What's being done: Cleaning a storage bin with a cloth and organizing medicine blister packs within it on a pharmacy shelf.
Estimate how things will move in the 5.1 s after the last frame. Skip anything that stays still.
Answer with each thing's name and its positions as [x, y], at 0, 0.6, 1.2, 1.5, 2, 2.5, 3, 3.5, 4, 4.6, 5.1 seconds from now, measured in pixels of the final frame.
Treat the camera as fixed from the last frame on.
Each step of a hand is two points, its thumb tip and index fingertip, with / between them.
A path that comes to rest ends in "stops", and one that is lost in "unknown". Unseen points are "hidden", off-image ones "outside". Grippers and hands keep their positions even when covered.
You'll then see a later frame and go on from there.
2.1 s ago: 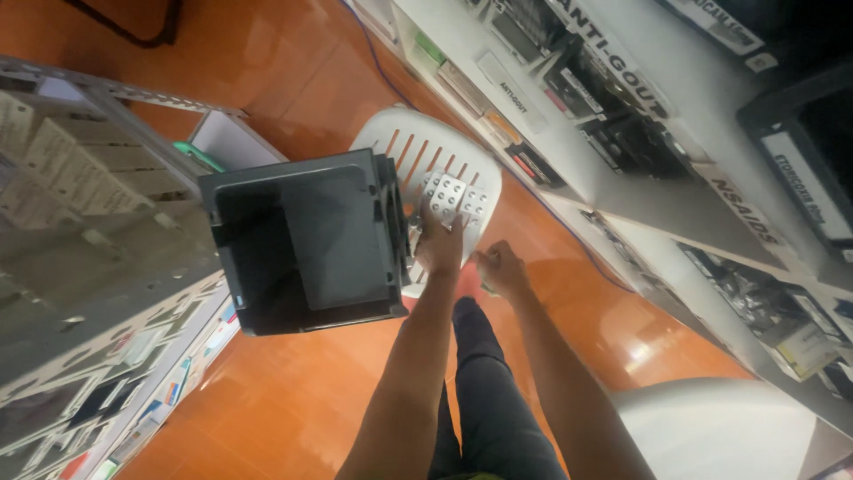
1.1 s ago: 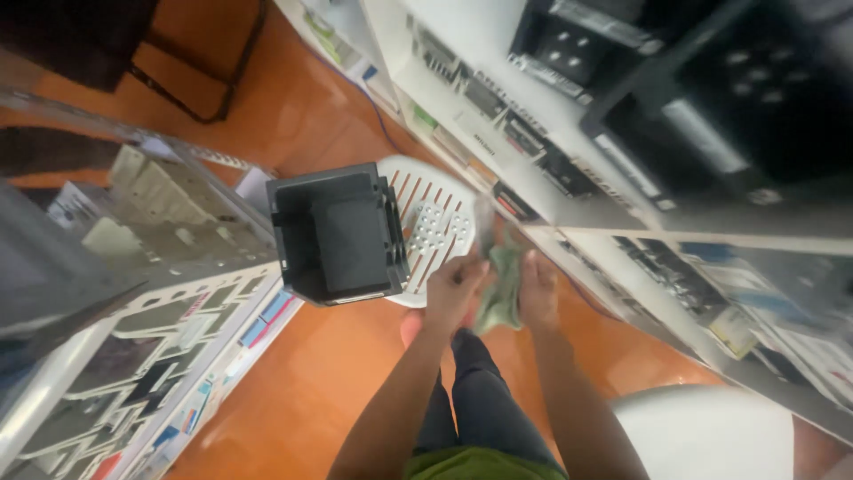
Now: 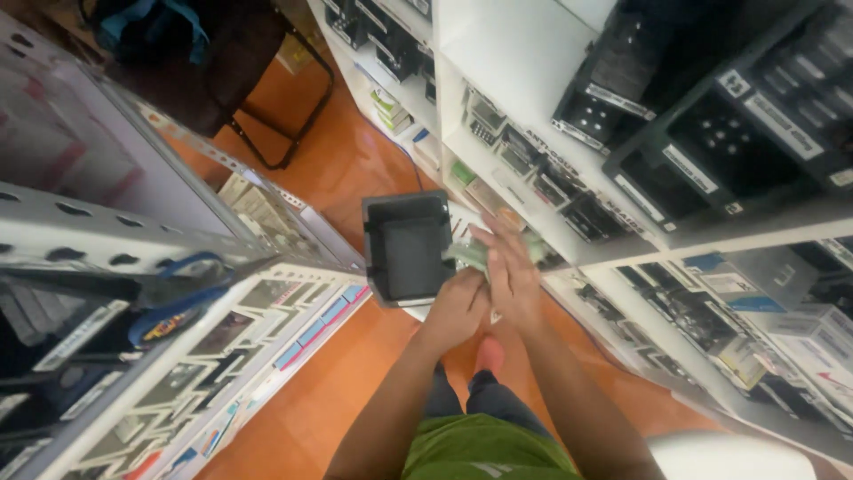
green cloth: [472, 253] [445, 259] [535, 316] [550, 291] [558, 293] [557, 337] [557, 348] [553, 345] [531, 331] [537, 335] [539, 345]
silver ten-pill blister pack: [475, 245] [438, 230] [426, 255] [419, 267] [419, 267] [419, 267] [419, 267] [419, 267] [413, 261] [410, 247] [425, 242]
left hand: [488, 287]/[489, 290] [430, 258]/[440, 263] [419, 259]/[414, 262] [514, 306]/[501, 281] [555, 300]/[563, 298] [491, 292]/[492, 296] [491, 294]/[490, 280] [512, 334]/[520, 323] [420, 285]/[424, 269] [417, 267]/[410, 242] [514, 269]/[516, 253]
right hand: [495, 250]/[473, 231] [437, 274]/[467, 237] [546, 315]/[566, 296] [546, 304]/[571, 285] [543, 317]/[564, 270] [547, 327]/[556, 311] [548, 338]/[557, 321] [539, 342]/[547, 324] [520, 336]/[527, 314] [522, 337]/[532, 319] [529, 339]/[536, 324]

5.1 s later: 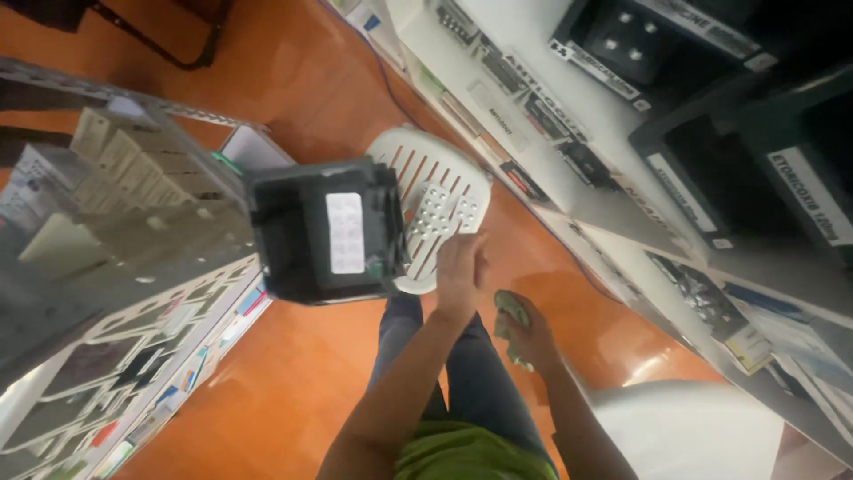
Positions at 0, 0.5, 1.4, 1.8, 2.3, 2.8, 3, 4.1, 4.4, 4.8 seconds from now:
green cloth: [512, 317] [520, 314] [500, 263] [456, 302] [435, 352] [474, 361] [463, 384] [370, 438] [362, 450] [472, 342]
silver ten-pill blister pack: [431, 213] [427, 198] [487, 205] [438, 260] [412, 242] [418, 288] [396, 306] [336, 364] [324, 352] [315, 290]
left hand: [480, 249]/[483, 230] [442, 218]/[420, 194] [448, 196]/[502, 179] [385, 205]/[475, 208] [359, 232]/[475, 200] [279, 297]/[394, 181] [215, 276]/[349, 172] [190, 314]/[373, 200] [169, 281]/[328, 168] [170, 218]/[304, 138]
right hand: [501, 313]/[509, 292] [507, 318]/[518, 297] [487, 290]/[475, 271] [461, 385]/[416, 337] [416, 404]/[376, 378] [484, 333]/[513, 252] [458, 348]/[491, 279] [398, 431]/[347, 424] [400, 458]/[353, 465] [489, 355]/[468, 349]

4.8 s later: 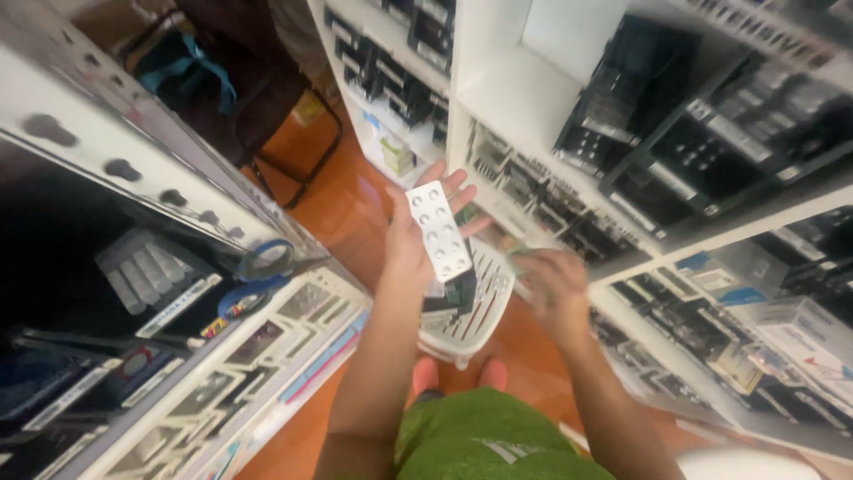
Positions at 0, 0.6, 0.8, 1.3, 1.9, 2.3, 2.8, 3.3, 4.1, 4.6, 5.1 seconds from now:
green cloth: [517, 260] [562, 302] [581, 306] [585, 361] [577, 359] [603, 300] [507, 276] [482, 286] [508, 293] [487, 227] [476, 238]
silver ten-pill blister pack: [439, 231] [439, 278] [432, 273] stops
silver ten-pill blister pack: hidden [474, 281] [474, 281] [474, 281] [469, 274] [533, 265] [489, 230] [477, 246] [473, 244] [456, 223] [459, 220]
left hand: [391, 185]/[441, 166] [430, 236]/[425, 245] [491, 265]/[490, 248] [475, 286]/[455, 281] [478, 273]/[457, 275] [525, 262]/[547, 254] [467, 216]/[474, 192] [441, 230]/[476, 198] [415, 246]/[460, 196] [431, 225]/[462, 208] [432, 212]/[488, 179]
right hand: [526, 270]/[515, 261] [567, 304]/[560, 292] [584, 315]/[579, 302] [592, 366]/[587, 357] [582, 364]/[574, 352] [608, 299]/[600, 284] [527, 283]/[509, 273] [497, 300]/[476, 292] [498, 259]/[515, 236] [476, 259]/[484, 219] [481, 249]/[475, 224]

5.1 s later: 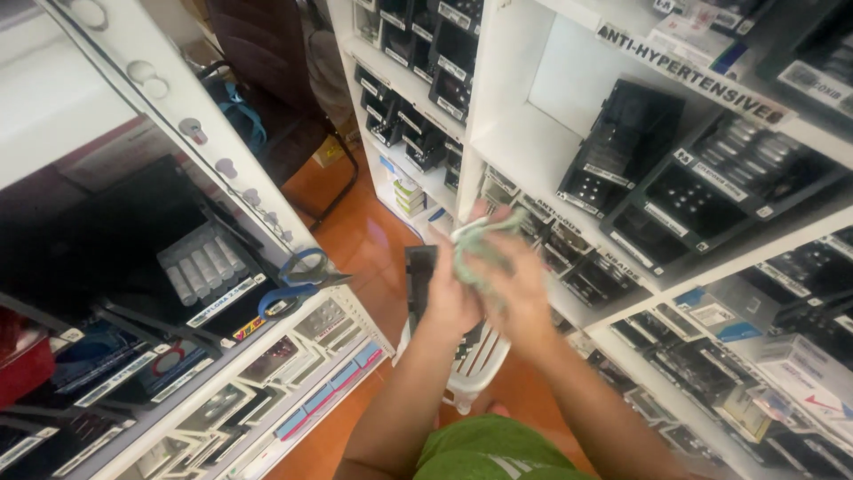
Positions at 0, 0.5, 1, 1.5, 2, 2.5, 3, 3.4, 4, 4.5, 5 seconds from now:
green cloth: [477, 251] [493, 258] [497, 270] [547, 291] [578, 340] [575, 403] [572, 385] [554, 269] [534, 284] [526, 337] [502, 258]
silver ten-pill blister pack: [462, 235] [479, 245] [473, 245] [447, 274] [441, 289] stops
short silver blister pack: [505, 313] [505, 313] [505, 313] [505, 313] [505, 313] [501, 324] [519, 298] [554, 247] [532, 254] [506, 263] [491, 257]
left hand: [440, 228]/[488, 203] [451, 223]/[488, 192] [434, 217]/[471, 185] [432, 242]/[446, 239] [482, 282]/[472, 264] [512, 334]/[489, 315] [518, 319]/[517, 317] [511, 234]/[562, 222] [478, 240]/[531, 215] [471, 246]/[513, 221] [458, 245]/[512, 216]
right hand: [481, 259]/[477, 239] [503, 269]/[486, 249] [504, 274]/[483, 267] [562, 299]/[541, 285] [584, 353]/[571, 336] [591, 411]/[572, 394] [585, 392]/[573, 375] [560, 293]/[543, 272] [506, 314]/[528, 261] [508, 292]/[517, 281] [508, 271]/[492, 259]

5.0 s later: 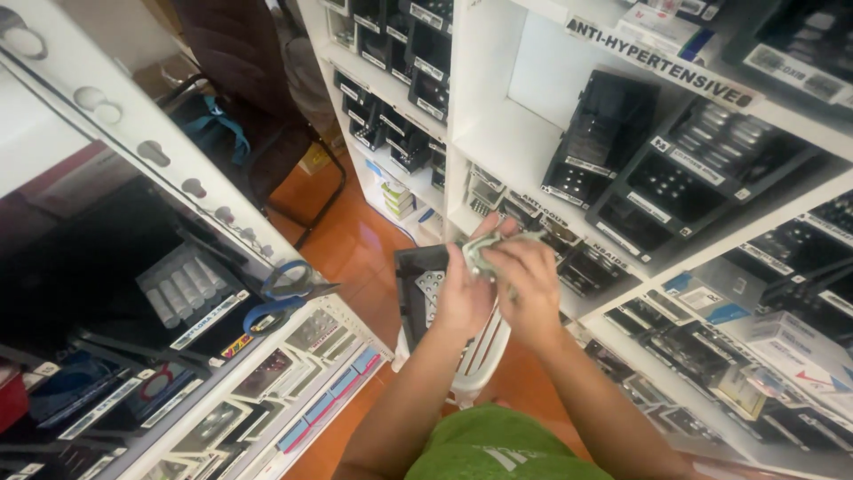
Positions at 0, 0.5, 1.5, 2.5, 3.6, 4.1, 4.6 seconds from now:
green cloth: [485, 253] [498, 253] [522, 319] [471, 384] [469, 341] [488, 266] [488, 240]
stack of large black bins: [420, 291] [420, 291] [420, 291] [434, 308] [441, 254] [477, 147] [488, 125]
short silver blister pack: [473, 253] [468, 243] [431, 273] [441, 212] stops
left hand: [444, 243]/[493, 214] [437, 230]/[480, 207] [424, 269]/[420, 263] [418, 335]/[416, 328] [404, 314]/[409, 305] [434, 194]/[430, 190] [439, 165]/[442, 167]
right hand: [492, 265]/[476, 255] [496, 272]/[476, 267] [518, 316]/[514, 300] [456, 354]/[476, 325] [484, 323]/[480, 297] [507, 238]/[509, 231] [510, 214]/[515, 207]

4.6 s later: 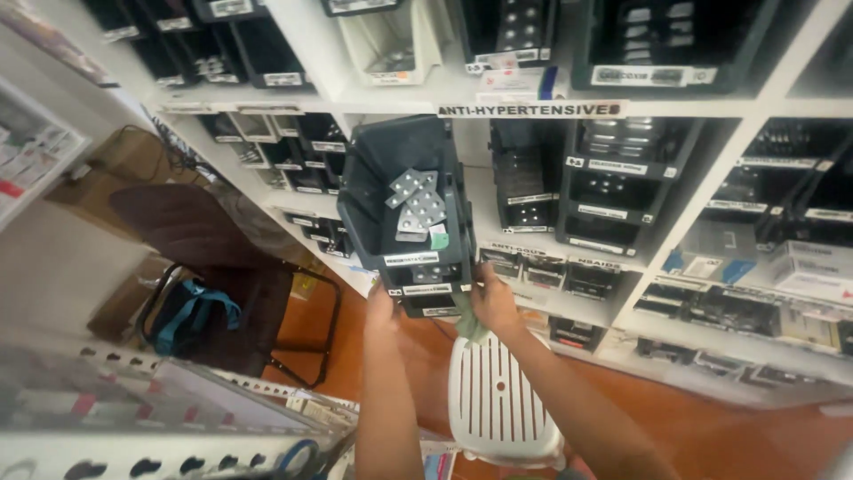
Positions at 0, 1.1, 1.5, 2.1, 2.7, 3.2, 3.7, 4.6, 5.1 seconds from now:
green cloth: [468, 320] [467, 274] [465, 242] [466, 240] [621, 419] [657, 414] [598, 364] [573, 423] [556, 432]
stack of large black bins: [411, 213] [418, 185] [425, 174] [425, 174] [416, 166] stops
small black bin with long-pill packs: [525, 163] [525, 163] [525, 163] [525, 163] [536, 164] [519, 177] [513, 272] [517, 355] [510, 363]
small black bin with round-pill packs: [529, 217] [529, 217] [529, 217] [529, 217] [539, 213] [528, 233] [522, 332] [499, 377] [481, 392]
left hand: [389, 270]/[394, 267] [405, 223]/[405, 217] [413, 233]/[407, 224] [414, 236]/[406, 232] [514, 199]/[507, 191] [497, 216]/[492, 202] [495, 317]/[483, 296] [498, 386]/[488, 363] [464, 402]/[457, 391]
right hand: [474, 285]/[474, 275] [477, 232]/[482, 228] [476, 212]/[483, 207] [474, 219]/[487, 209] [627, 386]/[633, 376] [664, 381]/[669, 372] [601, 330]/[589, 318] [559, 379]/[565, 373] [554, 392]/[559, 386]

